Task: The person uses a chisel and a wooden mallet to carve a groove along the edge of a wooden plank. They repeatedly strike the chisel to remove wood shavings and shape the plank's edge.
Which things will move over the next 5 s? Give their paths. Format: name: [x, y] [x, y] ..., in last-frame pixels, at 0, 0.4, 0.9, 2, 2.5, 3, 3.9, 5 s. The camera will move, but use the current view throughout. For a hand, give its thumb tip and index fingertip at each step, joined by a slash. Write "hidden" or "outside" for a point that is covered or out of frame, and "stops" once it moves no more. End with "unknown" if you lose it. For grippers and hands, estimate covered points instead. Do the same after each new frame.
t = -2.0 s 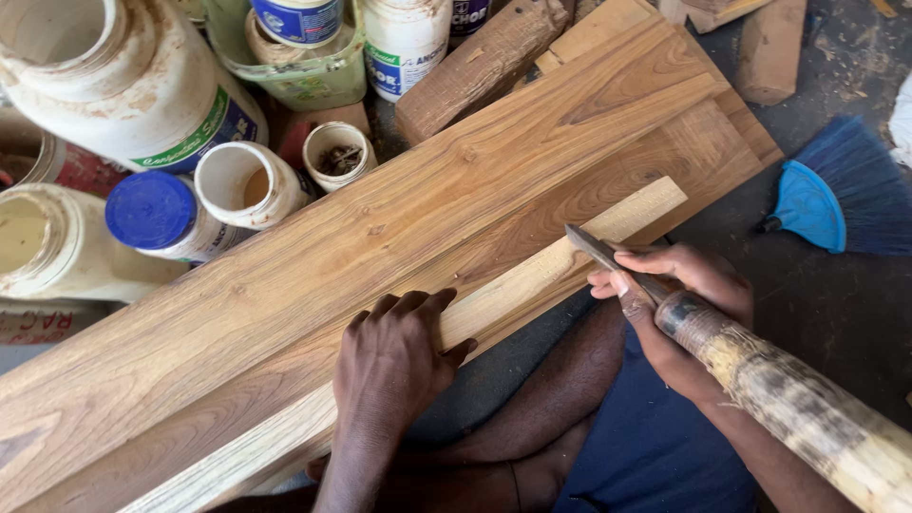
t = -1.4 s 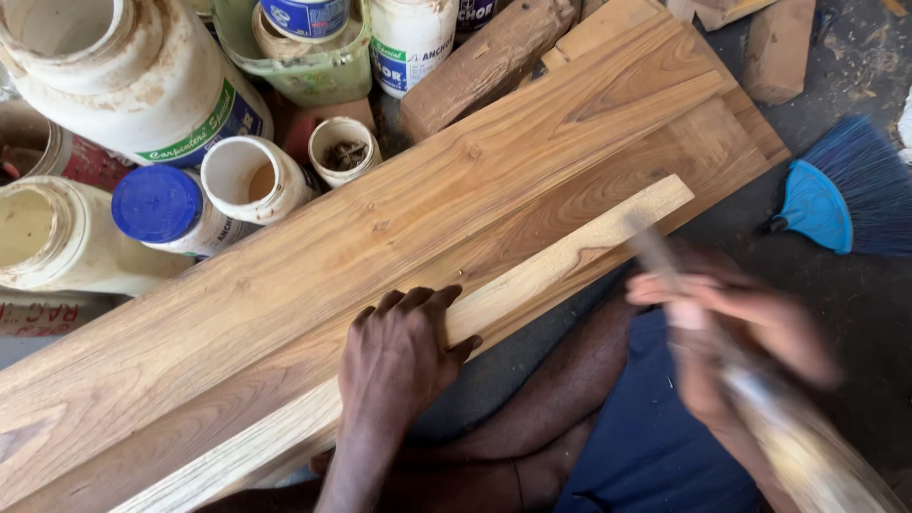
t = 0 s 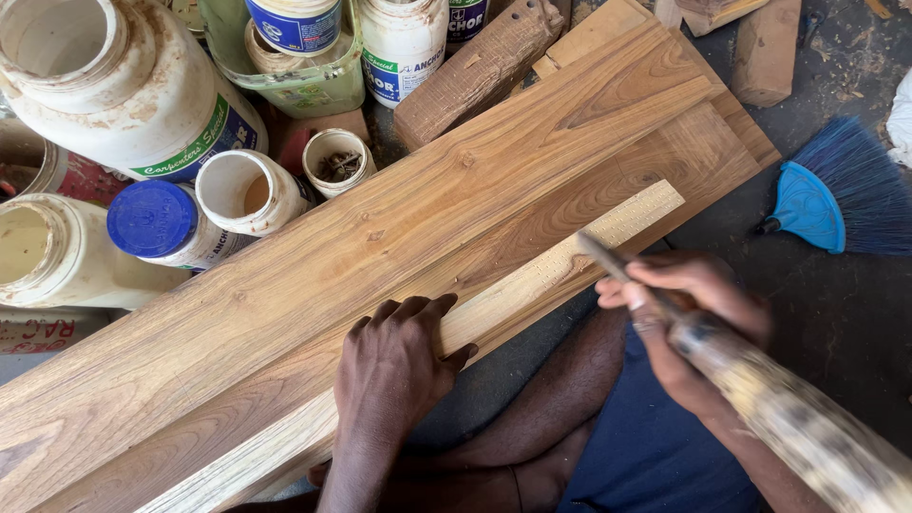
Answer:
wooden-handled chisel: [735, 370] [745, 361] [786, 390] [764, 385] [773, 410] [745, 383] [764, 363] [755, 361]
right hand: [640, 284]/[623, 271] [652, 274]/[639, 256] [673, 275]/[653, 268] [668, 297]/[662, 271] [680, 319]/[669, 281] [638, 304]/[640, 282] [665, 282]/[667, 255] [653, 282]/[653, 255]

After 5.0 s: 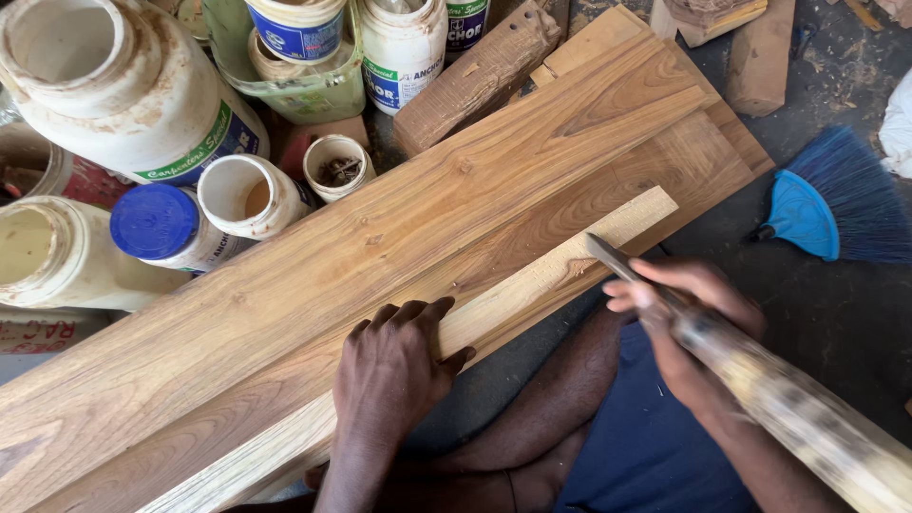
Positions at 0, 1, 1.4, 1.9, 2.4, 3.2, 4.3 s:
wooden-handled chisel: [738, 365] [735, 409] [732, 407] [736, 441] [798, 412] [728, 396] [709, 402]
narrow pale wood strip: [452, 331] [545, 280] [542, 278] [542, 297] [508, 337] stops
left hand: [468, 355]/[444, 299] [564, 307]/[535, 256] [561, 306]/[534, 259] [557, 322]/[530, 276] [733, 383]/[759, 324] [509, 358]/[480, 298] [498, 364]/[490, 308]
right hand: [640, 287]/[641, 261] [688, 326]/[705, 313] [682, 321]/[697, 303] [670, 384]/[683, 365] [808, 396]/[786, 360] [642, 343]/[645, 330] [640, 337]/[617, 321]

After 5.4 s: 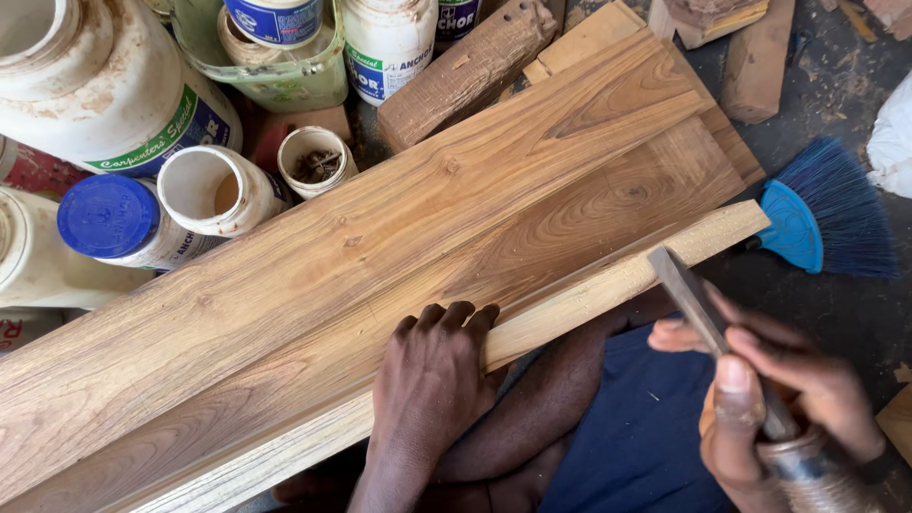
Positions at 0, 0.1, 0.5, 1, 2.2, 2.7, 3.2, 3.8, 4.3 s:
wooden-handled chisel: [777, 427] [721, 424] [728, 432] [736, 437] [760, 417] [785, 436] [732, 422] [752, 420] [775, 434]
right hand: [727, 365]/[729, 335] [634, 354]/[637, 327] [642, 365]/[646, 330] [651, 365]/[649, 346] [685, 349]/[666, 337] [688, 346]/[677, 316] [646, 354]/[641, 325] [676, 303]/[632, 308] [681, 299]/[637, 303]

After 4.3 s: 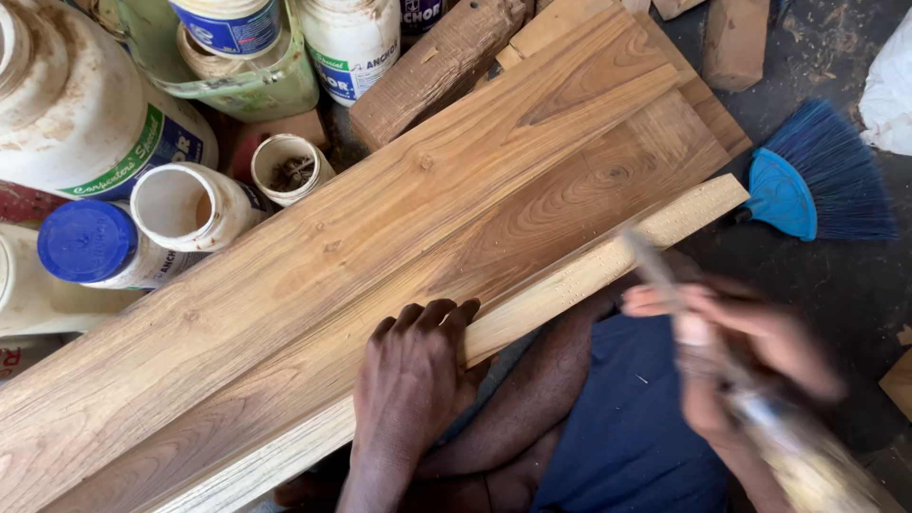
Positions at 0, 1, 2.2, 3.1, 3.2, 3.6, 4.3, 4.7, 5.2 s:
wooden-handled chisel: [761, 413] [745, 420] [775, 423] [731, 392] [739, 391] [752, 386] [756, 405] [751, 413] [778, 428]
right hand: [662, 281]/[618, 288] [670, 313]/[631, 309] [655, 337]/[652, 308] [655, 303]/[633, 289] [644, 314]/[634, 289] [661, 321]/[659, 294] [670, 325]/[655, 300] [652, 336]/[652, 305] [692, 344]/[684, 317]

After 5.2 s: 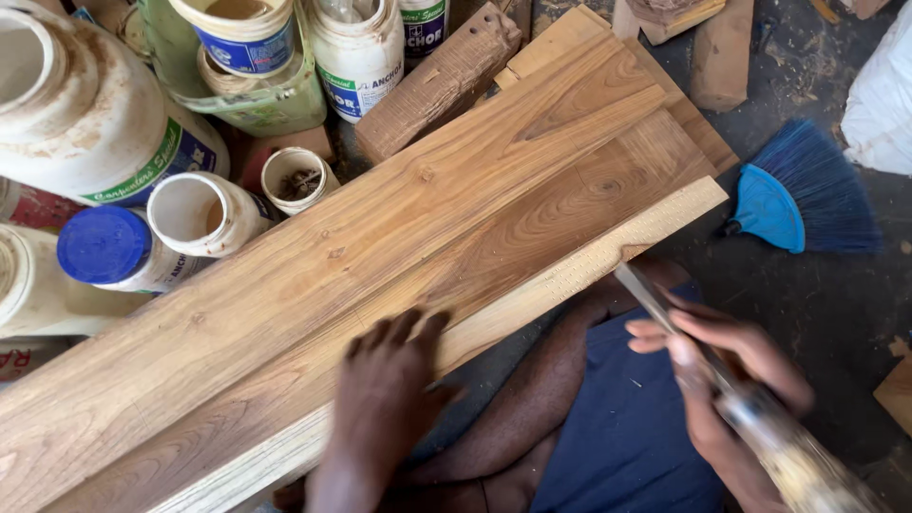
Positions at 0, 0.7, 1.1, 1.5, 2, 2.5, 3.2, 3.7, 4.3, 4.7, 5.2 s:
wooden-handled chisel: [752, 418] [729, 407] [696, 374] [693, 380] [718, 398] [735, 393] [711, 381] [728, 408] [722, 387] [727, 393] [746, 410]
narrow pale wood strip: [467, 339] [477, 322] [481, 319] [484, 319] [484, 322] [487, 317] [482, 322] [483, 313] stops
left hand: [476, 371]/[450, 298] [462, 362]/[415, 284] [459, 363]/[422, 322] [460, 362]/[426, 326] [463, 365]/[429, 323] [458, 363]/[428, 325] [455, 362]/[428, 321] [457, 358]/[429, 319] [456, 357]/[429, 320] [451, 358]/[427, 317] [448, 358]/[425, 318]
right hand: [672, 341]/[664, 315] [629, 334]/[636, 315] [591, 324]/[590, 302] [592, 322]/[588, 303] [618, 311]/[608, 285] [632, 302]/[614, 271] [609, 297]/[604, 279] [631, 319]/[608, 291] [624, 319]/[609, 299] [628, 316]/[620, 296] [637, 302]/[619, 283]

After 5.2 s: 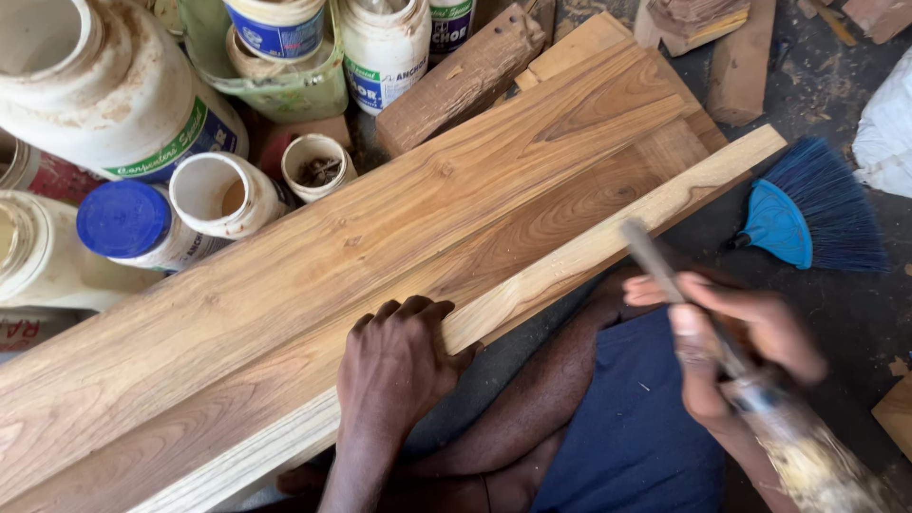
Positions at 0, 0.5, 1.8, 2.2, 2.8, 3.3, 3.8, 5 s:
wooden-handled chisel: [767, 406] [734, 384] [734, 361] [732, 375] [761, 393] [739, 386] [737, 384] [727, 362]
right hand: [660, 299]/[644, 280] [642, 292]/[620, 274] [632, 296]/[626, 266] [625, 299]/[620, 272] [665, 305]/[658, 272] [626, 312]/[621, 283] [630, 308]/[624, 280] [618, 280]/[613, 256]

